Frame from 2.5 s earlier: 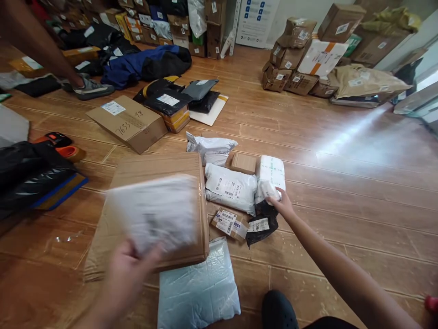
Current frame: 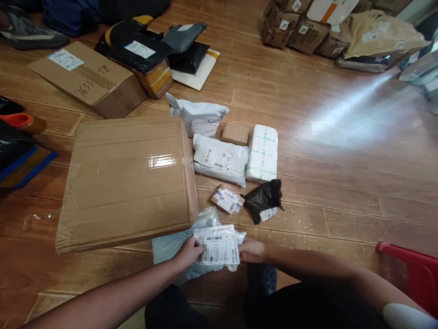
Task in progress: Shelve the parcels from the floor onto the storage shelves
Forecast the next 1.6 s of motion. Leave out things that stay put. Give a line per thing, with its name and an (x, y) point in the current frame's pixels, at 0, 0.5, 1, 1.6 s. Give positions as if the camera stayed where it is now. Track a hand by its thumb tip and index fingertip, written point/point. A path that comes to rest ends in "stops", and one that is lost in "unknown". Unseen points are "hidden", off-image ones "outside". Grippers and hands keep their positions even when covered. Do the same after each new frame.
bunch of small white mailers: (218, 247) (218, 258) (190, 272) (189, 265)
small black plastic parcel: (264, 200) (264, 200) (253, 208) (239, 219)
left hand: (203, 249)/(205, 243) (218, 259)/(218, 250) (191, 274)/(190, 263) (191, 267)/(189, 258)

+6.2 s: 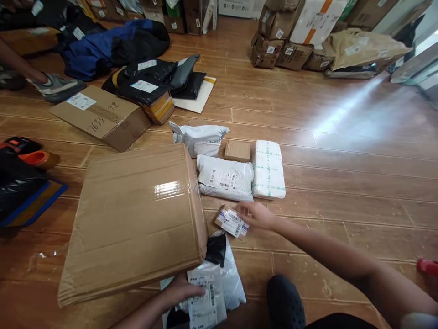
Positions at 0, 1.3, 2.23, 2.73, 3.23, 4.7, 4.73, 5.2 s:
bunch of small white mailers: (206, 296) (210, 295) (208, 276) (220, 285) (214, 281) (214, 292) (213, 291) (209, 289)
flat white labelled mailer: hidden (238, 212) (232, 256) (228, 283) hidden hidden hidden hidden
left hand: (206, 294)/(208, 283) (209, 285)/(209, 274) (206, 269)/(207, 265) (197, 265)/(207, 264) (208, 285)/(208, 268) (213, 288)/(210, 268) (212, 288)/(210, 268) (209, 286)/(212, 271)
right hand: (237, 218)/(237, 213) (238, 203)/(243, 190) unknown

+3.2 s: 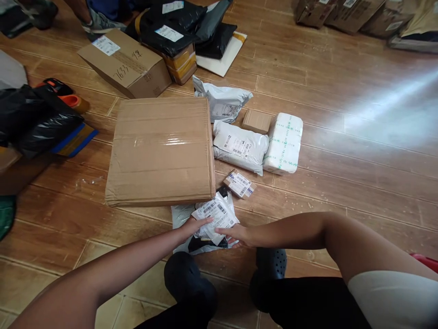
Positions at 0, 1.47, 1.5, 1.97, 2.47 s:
right hand: (215, 231)/(222, 230) (234, 203)/(233, 209) (237, 196)/(233, 202) (260, 135)/(262, 127) (252, 131)/(263, 114)

